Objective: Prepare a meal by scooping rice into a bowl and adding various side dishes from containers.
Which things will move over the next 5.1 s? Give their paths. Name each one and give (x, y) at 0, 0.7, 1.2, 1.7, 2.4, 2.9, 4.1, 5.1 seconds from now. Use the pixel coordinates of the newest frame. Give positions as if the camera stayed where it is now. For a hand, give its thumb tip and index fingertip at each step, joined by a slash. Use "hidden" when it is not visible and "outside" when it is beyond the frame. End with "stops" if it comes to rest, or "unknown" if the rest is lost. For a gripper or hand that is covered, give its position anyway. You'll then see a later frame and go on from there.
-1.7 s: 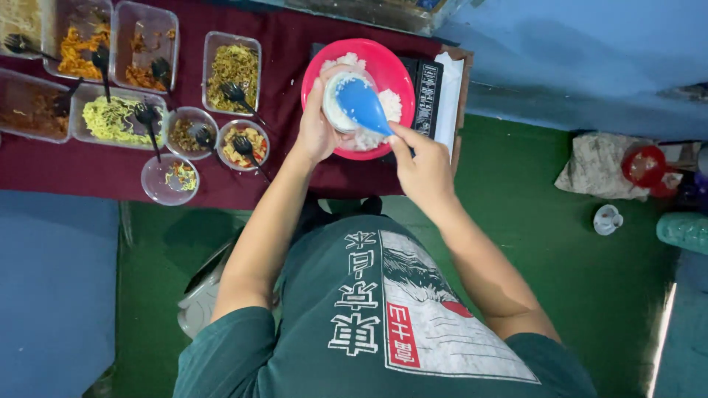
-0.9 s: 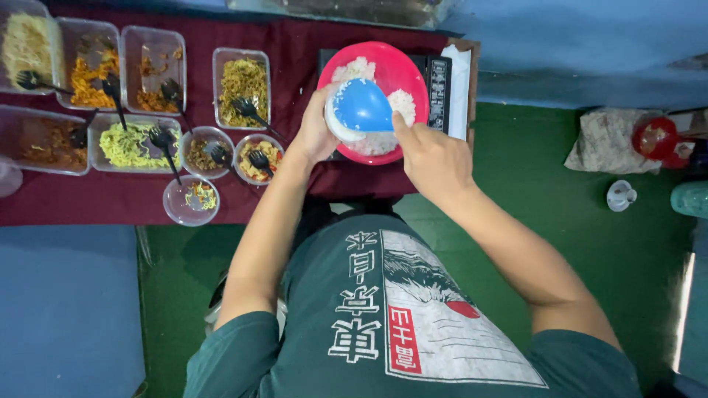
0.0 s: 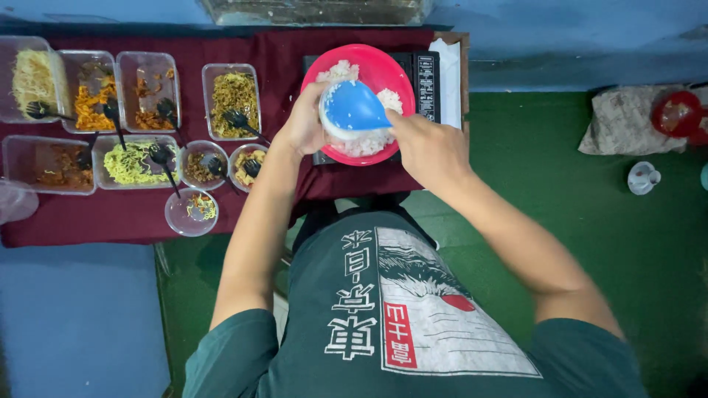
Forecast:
blue rice paddle: (358, 107) (349, 109) (346, 105) (346, 111) (346, 113) (344, 117) (348, 110) (339, 131)
small clear plastic bowl of rice: (346, 111) (334, 111) (332, 110) (334, 113) (334, 116) (335, 117) (329, 115) (325, 125)
left hand: (331, 78)/(351, 98) (307, 83)/(347, 96) (314, 90)/(338, 108) (321, 85)/(347, 97) (315, 83)/(350, 108) (318, 87)/(342, 95) (302, 88)/(348, 102) (308, 98)/(332, 121)
right hand: (400, 127)/(385, 112) (381, 132)/(377, 119) (377, 129)/(376, 111) (397, 138)/(375, 114) (377, 137)/(374, 119) (386, 150)/(372, 122) (378, 137)/(376, 120) (370, 150)/(365, 139)

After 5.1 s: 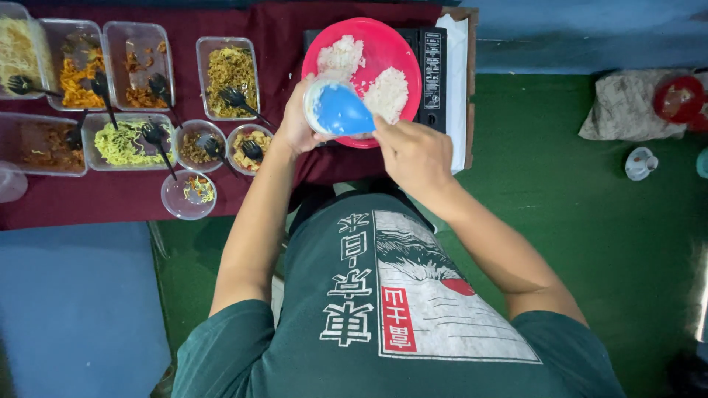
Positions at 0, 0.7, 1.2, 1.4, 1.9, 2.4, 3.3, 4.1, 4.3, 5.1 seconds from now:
blue rice paddle: (345, 112) (356, 97) (348, 117) (376, 67) (361, 95) (347, 96) (375, 94) (354, 95) (347, 82) (343, 95)
small clear plastic bowl of rice: (330, 105) (327, 106) (332, 107) (327, 101) (328, 95) (330, 95) (325, 92) (329, 83) stops
left hand: (311, 76)/(337, 101) (307, 79)/(334, 82) (312, 79)/(339, 85) (303, 71)/(333, 73) (301, 72)/(339, 67) (304, 73)/(335, 69) (301, 75)/(330, 65) (298, 67)/(318, 55) (300, 67)/(318, 55) (296, 67)/(325, 59)
right hand: (377, 133)/(372, 120) (395, 114)/(380, 105) (386, 123)/(375, 118) (411, 99)/(405, 85) (393, 120)/(389, 103) (380, 120)/(375, 104) (404, 111)/(402, 104) (380, 117)/(370, 112) (374, 114)/(366, 104) (373, 123)/(364, 112)

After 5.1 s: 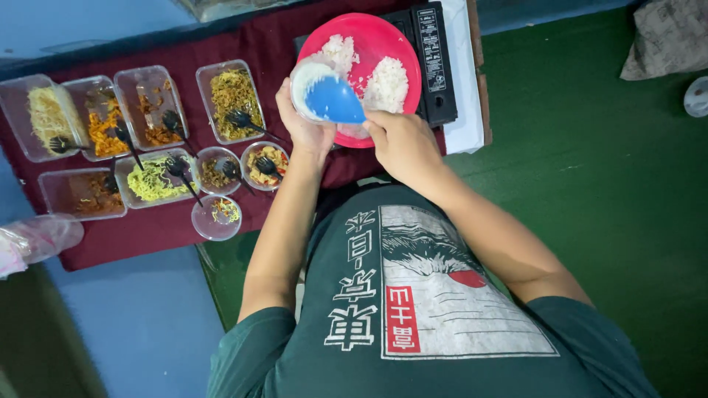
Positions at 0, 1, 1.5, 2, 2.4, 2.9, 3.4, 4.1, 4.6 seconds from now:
blue rice paddle: (335, 102) (333, 103) (333, 101) (341, 96) (342, 100) (349, 101) (359, 86) (360, 99) (344, 108)
small clear plastic bowl of rice: (317, 90) (316, 94) (317, 97) (323, 99) (322, 101) (322, 101) (327, 106) (336, 104) (333, 106)
left hand: (287, 82)/(313, 68) (285, 86)/(309, 69) (286, 88)/(310, 79) (295, 89)/(319, 74) (291, 90)/(320, 80) (295, 88)/(323, 73) (302, 88)/(326, 76) (307, 91)/(336, 83) (311, 109)/(324, 95)
right hand: (370, 124)/(361, 114) (366, 124)/(360, 110) (366, 122)/(360, 103) (378, 113)/(367, 97) (379, 111)/(369, 99) (386, 113)/(377, 101) (396, 100)/(388, 87) (393, 115)/(389, 101) (376, 124)/(369, 118)

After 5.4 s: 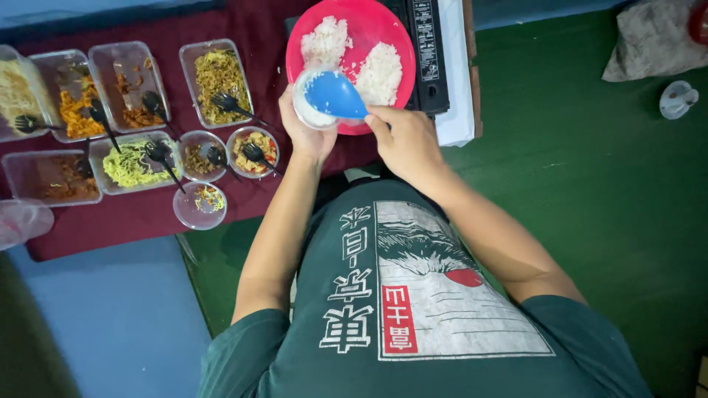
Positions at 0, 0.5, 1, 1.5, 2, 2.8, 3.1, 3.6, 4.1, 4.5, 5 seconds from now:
blue rice paddle: (336, 97) (332, 107) (333, 97) (335, 88) (347, 78) (338, 92) (333, 99) (333, 95) (343, 99) (339, 97) (336, 104)
left hand: (292, 86)/(315, 65) (287, 86)/(309, 76) (294, 79)/(320, 71) (290, 75)/(322, 65) (293, 80)/(316, 64) (286, 72)/(321, 63) (293, 83)/(316, 65) (310, 84)/(321, 74) (302, 80)/(326, 74) (297, 79)/(335, 80) (307, 81)/(324, 96)
right hand: (370, 117)/(362, 108) (363, 120)/(354, 118) (367, 120)/(361, 101) (372, 111)/(364, 91) (383, 97)/(377, 82) (380, 104)/(367, 90) (374, 105)/(364, 95) (376, 104)/(365, 94) (382, 96)/(373, 93) (379, 95)/(370, 95) (374, 108)/(365, 100)

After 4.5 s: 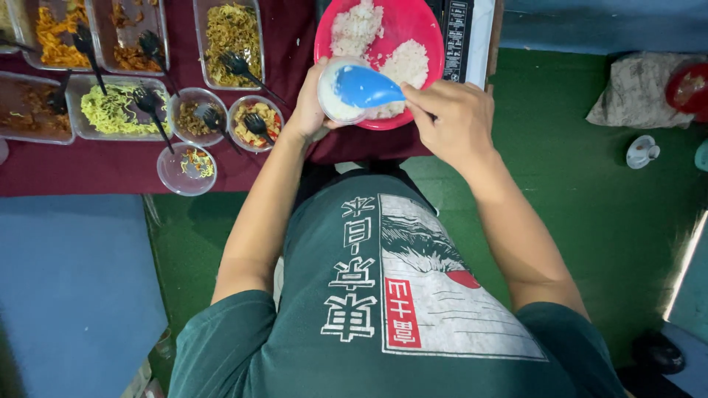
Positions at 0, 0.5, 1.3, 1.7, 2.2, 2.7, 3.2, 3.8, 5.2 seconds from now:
blue rice paddle: (370, 87) (363, 94) (371, 75) (369, 75) (356, 75) (355, 67) (360, 67) (362, 79) (366, 81)
small clear plastic bowl of rice: (346, 91) (348, 91) (340, 73) (339, 69) (333, 67) (339, 64) (338, 72) (344, 77) (341, 71)
left hand: (325, 57)/(364, 67) (334, 62)/(348, 82) (303, 50)/(338, 39) (305, 50)/(330, 38) (300, 53)/(318, 31) (305, 50)/(330, 30) (307, 55)/(331, 40) (316, 56)/(338, 45) (306, 55)/(338, 44)
right hand: (410, 94)/(402, 92) (401, 106)/(393, 96) (404, 105)/(394, 98) (402, 107)/(396, 96) (386, 100)/(378, 101) (391, 101)/(385, 89) (397, 97)/(389, 87) (398, 106)/(394, 89) (406, 104)/(403, 89)

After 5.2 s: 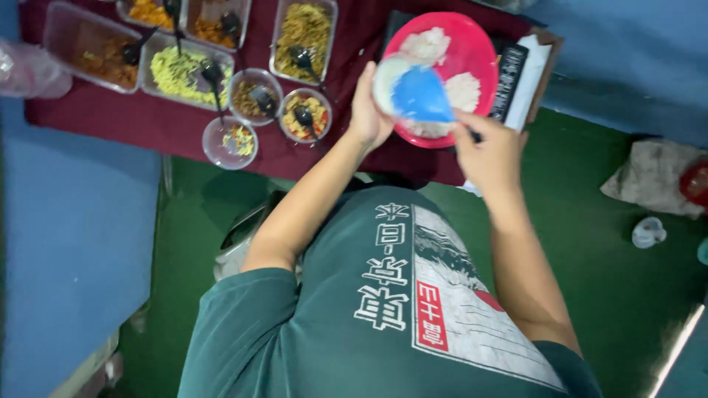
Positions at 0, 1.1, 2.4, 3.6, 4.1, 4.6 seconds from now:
blue rice paddle: (424, 97) (414, 79) (425, 91) (438, 78) (412, 92) (421, 84)
small clear plastic bowl of rice: (399, 85) (393, 74) (393, 76) (388, 69) (394, 72) (399, 69)
left hand: (372, 64)/(403, 60) (371, 46)/(389, 34) (369, 51)/(398, 51) (357, 49)/(396, 50) (370, 39)/(397, 42) (375, 44)/(401, 39)
right hand: (456, 126)/(456, 112) (440, 116)/(437, 104) (448, 126)/(442, 112) (455, 132)/(449, 115) (431, 129)/(425, 115) (446, 119)/(440, 103)

